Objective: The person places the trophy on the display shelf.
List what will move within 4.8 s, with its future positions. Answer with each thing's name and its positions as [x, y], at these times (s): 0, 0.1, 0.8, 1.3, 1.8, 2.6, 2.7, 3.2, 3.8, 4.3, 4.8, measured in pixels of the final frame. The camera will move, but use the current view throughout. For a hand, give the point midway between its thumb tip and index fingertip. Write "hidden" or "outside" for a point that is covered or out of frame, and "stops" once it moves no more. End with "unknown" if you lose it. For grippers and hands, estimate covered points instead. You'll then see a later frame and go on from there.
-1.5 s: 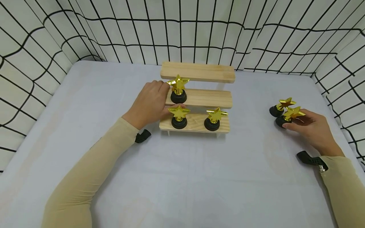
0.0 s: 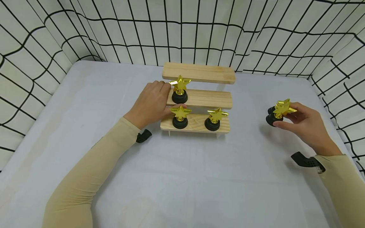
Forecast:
gold star trophy with black base: [279, 113] [278, 113] [269, 99] [256, 93] [244, 90] [227, 92] [226, 92] [223, 92] stops
right hand: [268, 116] [267, 116] [257, 104] [245, 97] [233, 93] [217, 95] stops

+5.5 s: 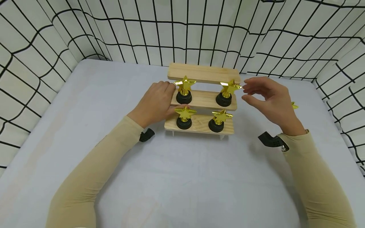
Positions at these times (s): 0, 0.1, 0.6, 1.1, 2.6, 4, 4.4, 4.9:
gold star trophy with black base: [294, 106] [294, 106] [294, 106] [294, 106] [285, 109] stops
right hand: [238, 91] [243, 89] [278, 84] [287, 93] [275, 111] [273, 114] stops

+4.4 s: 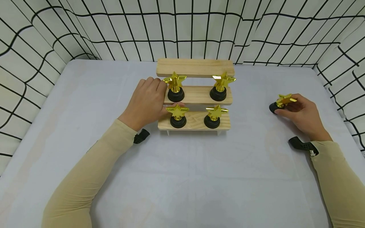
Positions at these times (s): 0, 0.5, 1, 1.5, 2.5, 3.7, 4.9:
gold star trophy with black base: [281, 103] [282, 102] [283, 102] [283, 103] [286, 87] [266, 57] [225, 49]
right hand: [271, 107] [271, 106] [272, 105] [272, 105] [275, 91] [256, 64] [216, 54]

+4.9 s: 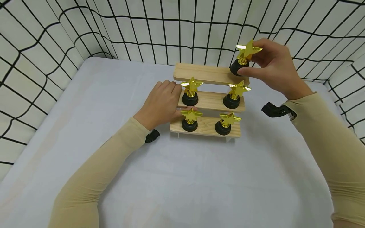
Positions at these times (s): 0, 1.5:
gold star trophy with black base: [244, 59] [217, 62]
right hand: [233, 62] [209, 67]

